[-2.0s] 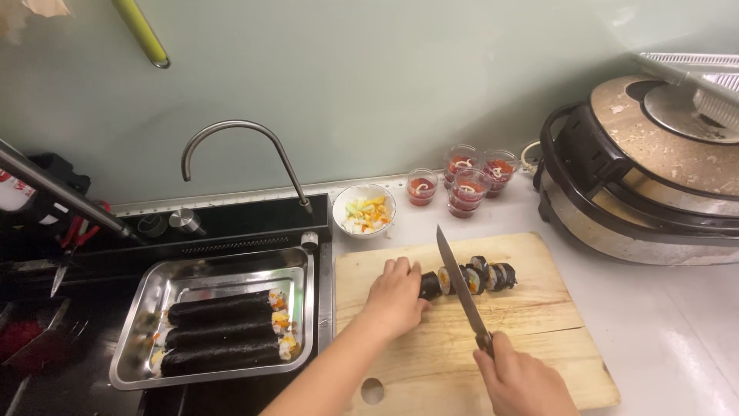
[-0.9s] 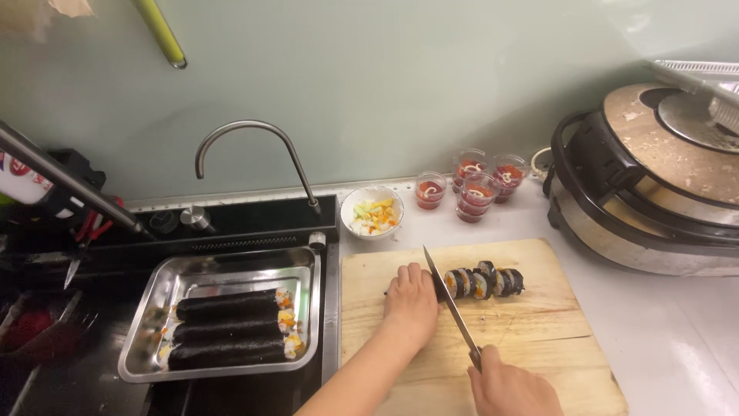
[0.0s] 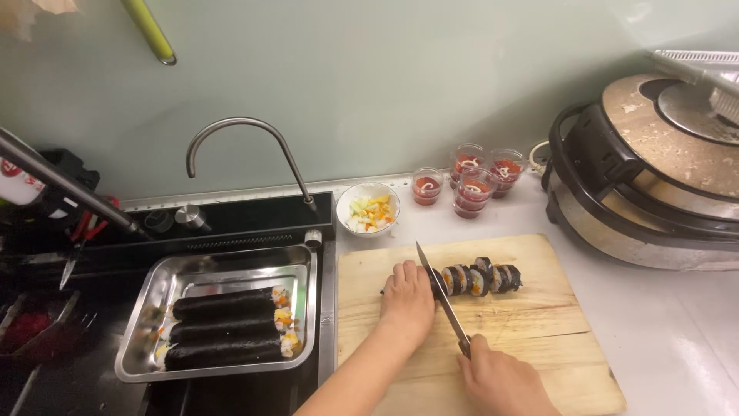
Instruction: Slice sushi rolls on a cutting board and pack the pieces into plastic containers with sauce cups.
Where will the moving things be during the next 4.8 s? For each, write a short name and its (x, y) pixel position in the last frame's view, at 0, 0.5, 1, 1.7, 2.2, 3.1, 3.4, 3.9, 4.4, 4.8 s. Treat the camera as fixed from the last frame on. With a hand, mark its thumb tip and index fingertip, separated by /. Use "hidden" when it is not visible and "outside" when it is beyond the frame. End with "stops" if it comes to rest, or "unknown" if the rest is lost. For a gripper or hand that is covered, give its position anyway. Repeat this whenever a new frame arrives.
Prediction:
wooden-handled kitchen knife: (447, 306) (460, 335) (445, 302) (428, 302) (431, 316) (443, 310) (427, 313) (410, 296) stops
seaweed-wrapped sushi roll: (413, 287) (416, 283) (416, 293) (408, 291) (406, 292) (404, 303) (400, 293) (396, 292) stops
left hand: (423, 292)/(417, 272) (428, 299)/(412, 271) (425, 317)/(402, 267) (420, 304)/(403, 281) (409, 295)/(403, 281) (404, 328)/(389, 260) (402, 315)/(387, 272) (404, 304)/(390, 283) (400, 302)/(390, 281) (395, 305)/(389, 283)
right hand: (463, 356)/(480, 361) (477, 383)/(498, 389) (461, 356)/(480, 362) (438, 348)/(458, 353) (443, 370)/(464, 372) (456, 357)/(471, 366) (443, 366)/(464, 369) (421, 334)/(437, 336) (421, 335)/(436, 341) (422, 340)/(437, 340)

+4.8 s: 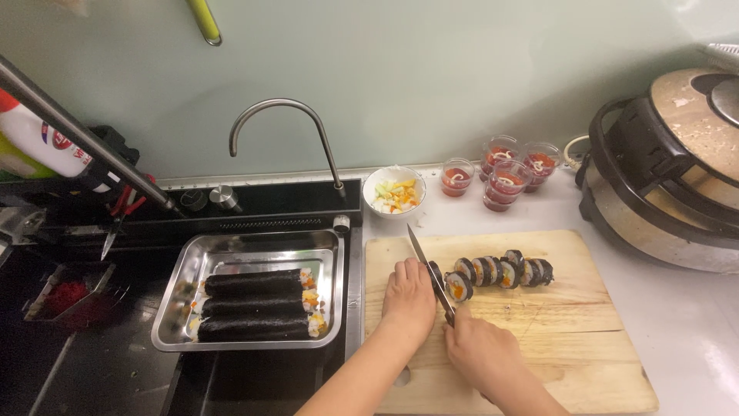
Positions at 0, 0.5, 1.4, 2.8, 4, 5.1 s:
wooden-handled kitchen knife: (438, 288) (445, 306) (443, 301) (429, 287) (451, 301) (428, 301)
seaweed-wrapped sushi roll: (420, 280) (419, 283) (414, 281) (411, 283) (411, 289) (405, 286)
left hand: (422, 291)/(416, 270) (422, 284)/(416, 266) (414, 299)/(401, 250) (417, 294)/(406, 272) (413, 309)/(401, 266) (403, 294)/(398, 275)
right hand: (451, 327)/(465, 328) (462, 353)/(481, 360) (462, 351)/(481, 353) (444, 326)/(460, 323) (468, 346)/(482, 360) (443, 348)/(462, 352)

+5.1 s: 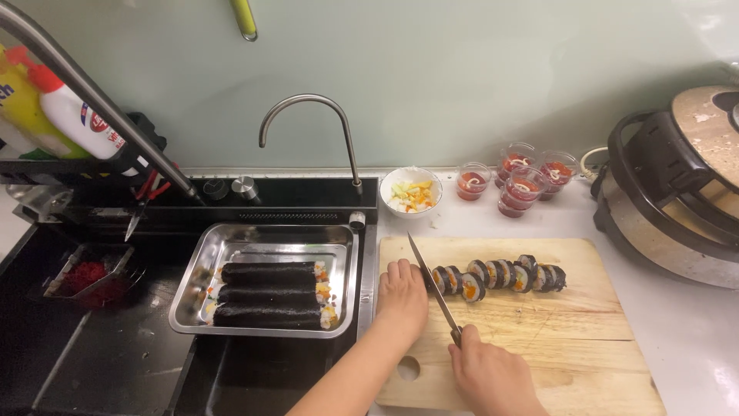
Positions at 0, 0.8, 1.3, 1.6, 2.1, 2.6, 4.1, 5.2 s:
wooden-handled kitchen knife: (440, 299) (434, 290) (436, 296) (426, 284) (438, 305) (560, 251) (557, 261) (557, 261)
seaweed-wrapped sushi roll: (417, 283) (414, 283) (413, 284) (413, 282) (407, 284) (399, 284) hidden hidden
clear plastic clamshell container: (456, 229) (483, 321) hidden hidden hidden hidden hidden hidden
left hand: (415, 291)/(410, 273) (416, 289)/(410, 268) (414, 294)/(409, 268) (416, 291)/(411, 268) (417, 299)/(396, 257) (396, 310)/(376, 261) outside outside
right hand: (453, 345)/(471, 351) (444, 330)/(464, 331) (447, 340)/(465, 340) (437, 320)/(455, 325) (454, 346)/(471, 350) (593, 284)/(596, 271) outside outside

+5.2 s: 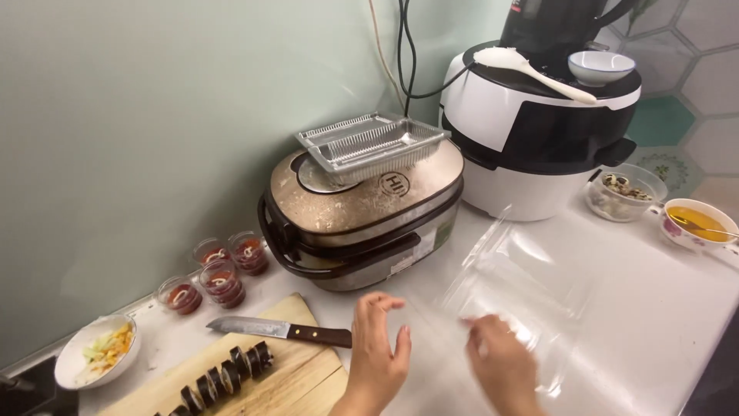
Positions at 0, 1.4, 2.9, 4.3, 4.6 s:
sushi end slice: (262, 356) (262, 356) (267, 374) (404, 351) (405, 353)
small cup of red sauce: (219, 281) (291, 306) (422, 332) stops
left hand: (406, 333)/(403, 306) (335, 404)/(342, 380) (270, 401)/(263, 386) (387, 359)/(384, 352) (390, 353)/(384, 351)
right hand: (476, 339)/(470, 325) (288, 331)/(266, 286) (274, 377)/(242, 342) (409, 373)/(425, 329) (412, 371)/(429, 326)

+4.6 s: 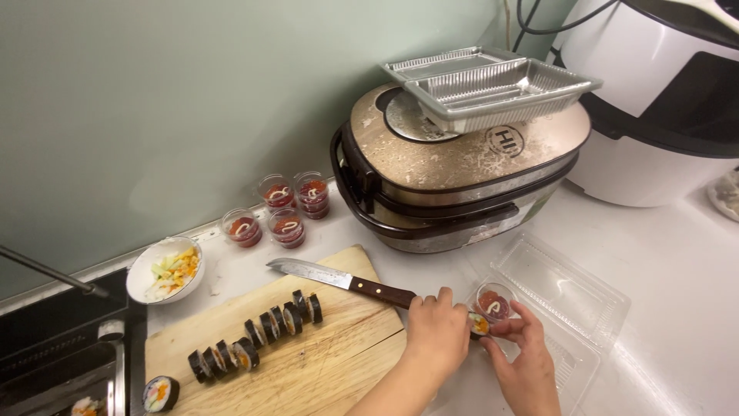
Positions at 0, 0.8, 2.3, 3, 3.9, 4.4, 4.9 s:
sushi slice with orange filling: (245, 355) (245, 355) (462, 334) (520, 330) stops
sushi slice with orange filling: (254, 334) (254, 334) (254, 334) (254, 334) (248, 338) (252, 344) (468, 340)
clear plastic clamshell container: (548, 324) (548, 324) (548, 324) (545, 319) (533, 317) stops
left hand: (462, 324)/(454, 320) (442, 337)/(439, 320) (396, 356)/(402, 338) (499, 347)/(492, 290) (254, 414)/(256, 396) (261, 394)/(259, 383) (406, 366)/(406, 342)
right hand: (484, 347)/(511, 304) (495, 326)/(499, 310) (447, 360)/(466, 320) (526, 355)/(529, 303) (257, 358)/(214, 315) (243, 379)/(213, 319) (459, 363)/(492, 302)

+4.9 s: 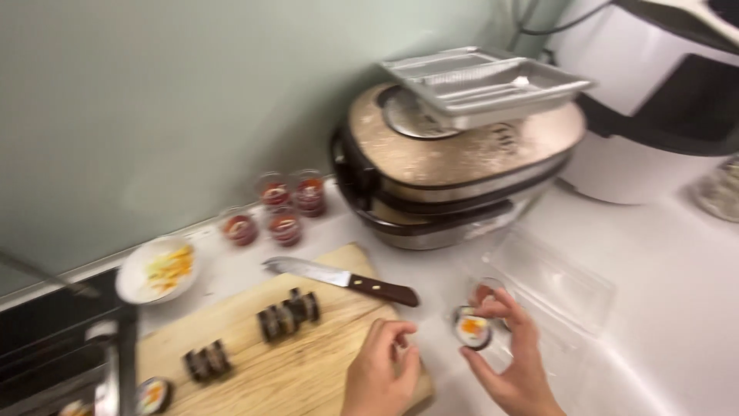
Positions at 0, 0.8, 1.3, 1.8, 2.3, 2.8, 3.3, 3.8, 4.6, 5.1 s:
sushi end slice: (465, 322) (485, 316) (487, 319) (487, 319) (487, 319) (487, 319) (487, 319) (487, 319) hidden hidden
sushi slice with orange filling: (472, 330) (513, 344) (509, 338) (511, 340) (511, 340) (511, 340) (511, 340) (511, 340) hidden hidden
clear plastic clamshell container: (537, 314) (537, 314) (547, 312) (543, 314) (531, 325) (638, 317) outside outside hidden hidden
clear plastic clamshell container: (485, 83) (485, 83) (485, 83) (485, 83) (485, 83) (485, 83) (485, 83) (485, 83) (485, 83) (472, 93)
left hand: (412, 356)/(413, 333) (471, 339)/(469, 301) (474, 340)/(470, 303) (473, 339)/(469, 301) (448, 331)/(451, 297) (585, 324)/(569, 293) outside outside outside (516, 131)/(489, 143)
right hand: (465, 353)/(496, 292) (519, 360)/(532, 326) (517, 336)/(534, 324) (545, 331)/(551, 321) (598, 332)/(623, 336) outside outside outside outside (556, 105)/(537, 109)

